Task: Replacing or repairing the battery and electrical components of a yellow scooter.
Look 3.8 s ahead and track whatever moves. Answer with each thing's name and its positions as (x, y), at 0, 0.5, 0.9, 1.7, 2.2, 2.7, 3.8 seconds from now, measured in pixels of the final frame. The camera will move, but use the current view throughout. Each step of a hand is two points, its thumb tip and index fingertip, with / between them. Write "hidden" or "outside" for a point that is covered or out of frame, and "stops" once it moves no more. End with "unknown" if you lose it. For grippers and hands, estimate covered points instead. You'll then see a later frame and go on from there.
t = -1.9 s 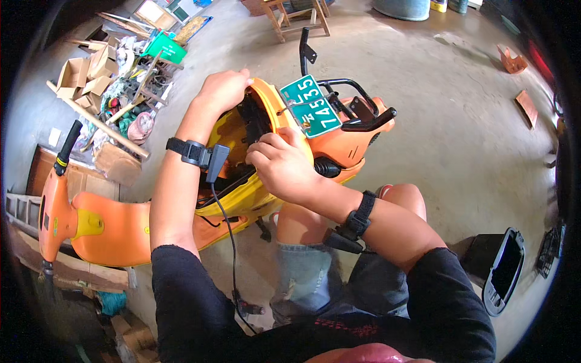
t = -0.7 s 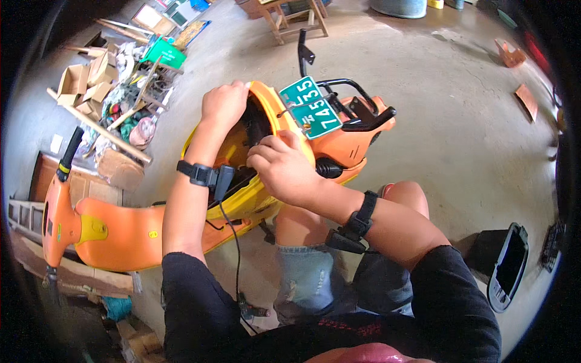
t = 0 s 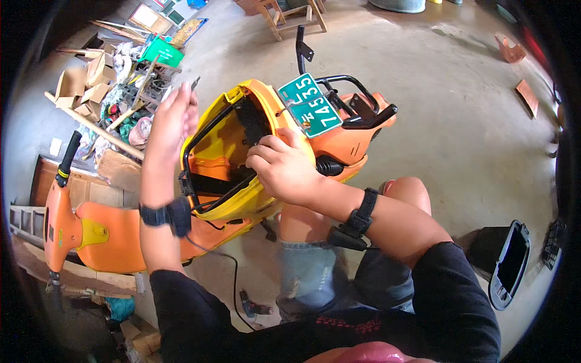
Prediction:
small metal bolt: (195, 83) (242, 157) (283, 138) hidden hidden hidden hidden
left hand: (187, 85)/(196, 99) (225, 168)/(251, 186) (268, 141)/(292, 157) (341, 170)/(350, 178) (346, 171)/(355, 176) (353, 168)/(360, 172) (364, 150)/(369, 153)
right hand: (265, 172)/(254, 163) (258, 161)/(241, 150) (291, 143)/(274, 138) (295, 82)/(299, 86) (250, 70)/(265, 61) (257, 63)/(273, 50) (253, 69)/(270, 54)

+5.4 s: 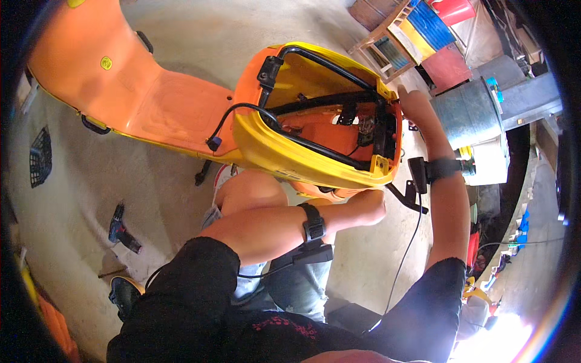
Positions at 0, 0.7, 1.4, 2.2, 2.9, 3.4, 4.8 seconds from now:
left hand: (382, 202)/(373, 206) (378, 208)/(371, 211) (379, 205)/(370, 204) (382, 206)/(377, 203) (385, 203)/(376, 206) (378, 201)/(376, 200) (303, 152)/(294, 144)
right hand: (399, 89)/(403, 106) (399, 98)/(403, 102) (400, 87)/(403, 112) (399, 91)/(406, 115) (398, 107)/(401, 106) (389, 108)/(392, 107) (391, 175)/(387, 177)

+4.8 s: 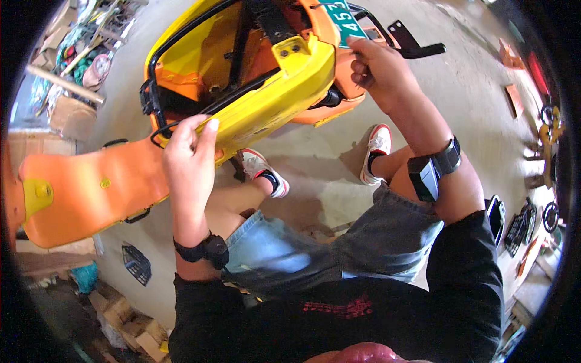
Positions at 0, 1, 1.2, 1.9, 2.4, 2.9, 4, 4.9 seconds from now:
black metal rear rack: (383, 32) (383, 32) (383, 32) (383, 32) (383, 32) (389, 44) (386, 33) (389, 40)
right hand: (351, 41)/(349, 47) (314, 99)/(319, 87) (318, 98)/(326, 89) (318, 98)/(330, 101) (317, 109)/(327, 108) (372, 57)/(368, 75) (392, 30)/(393, 48) (305, 96)/(307, 97)

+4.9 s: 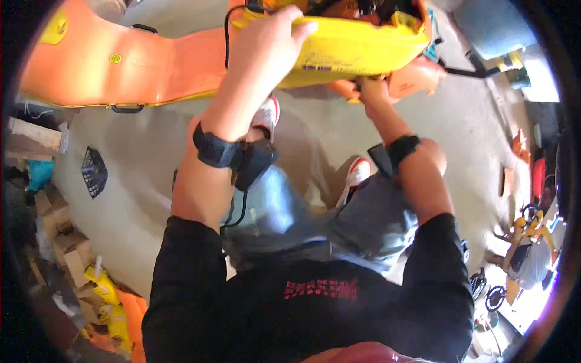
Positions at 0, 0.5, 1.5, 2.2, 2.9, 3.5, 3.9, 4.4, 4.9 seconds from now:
left hand: (310, 25)/(293, 22) (296, 25)/(280, 19) (306, 29)/(290, 24) (311, 25)/(294, 28) (315, 29)/(295, 32) (313, 29)/(297, 33) (312, 27)/(293, 32) (313, 35)/(300, 32) (307, 27)/(289, 29)
right hand: (357, 71)/(357, 73) (343, 77)/(356, 77) (312, 86)/(317, 86) (305, 86)/(309, 81) (290, 89)/(295, 86) (291, 91)/(296, 89) (292, 87)/(298, 85) (294, 91)/(299, 89) (349, 86)/(349, 84)

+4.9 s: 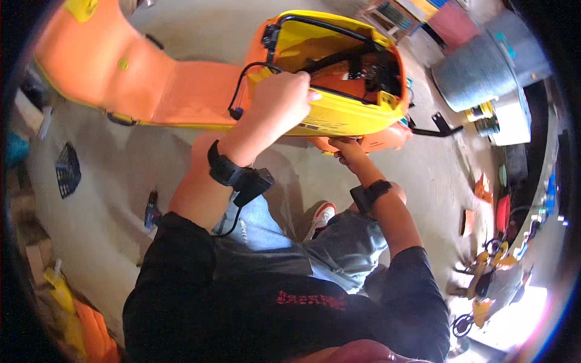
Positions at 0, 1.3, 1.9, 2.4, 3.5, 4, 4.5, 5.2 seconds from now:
left hand: (316, 94)/(301, 91) (301, 91)/(287, 82) (303, 95)/(292, 87) (308, 98)/(296, 92) (376, 114)/(369, 115) (376, 121)/(376, 137) (351, 118)/(364, 111) (370, 134)/(375, 144)
right hand: (331, 141)/(330, 139) (318, 133)/(318, 130) (317, 137)/(321, 129) (318, 138)/(319, 136) (426, 108)/(418, 90) (401, 109)/(393, 85) (405, 117)/(398, 104) (406, 134)/(398, 112)

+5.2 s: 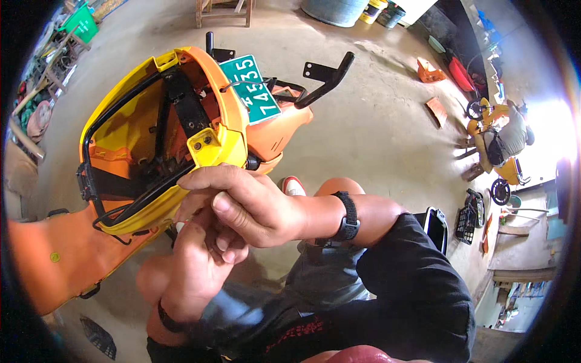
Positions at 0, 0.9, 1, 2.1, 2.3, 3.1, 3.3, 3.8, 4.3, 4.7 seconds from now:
small metal bolt: hidden (216, 179) (214, 178) (216, 176) (215, 176) (212, 174) (217, 166) (197, 75) (193, 37) hidden
left hand: (209, 204)/(221, 214) (191, 191)/(210, 207) (191, 191)/(208, 209) (203, 203)/(214, 205) (202, 203)/(213, 206) (207, 198)/(221, 216) (207, 188)/(224, 208) (257, 173)/(262, 188) (259, 164)/(268, 175) (267, 173)/(274, 182)
right hand: (220, 200)/(188, 181) (211, 188)/(211, 179) (211, 188)/(211, 178) (220, 176)/(215, 165) (218, 180)/(212, 166) (219, 167)/(205, 156) (223, 166)/(212, 145) (223, 33)/(228, 22) (194, 36)/(197, 28) (189, 42)/(193, 35)

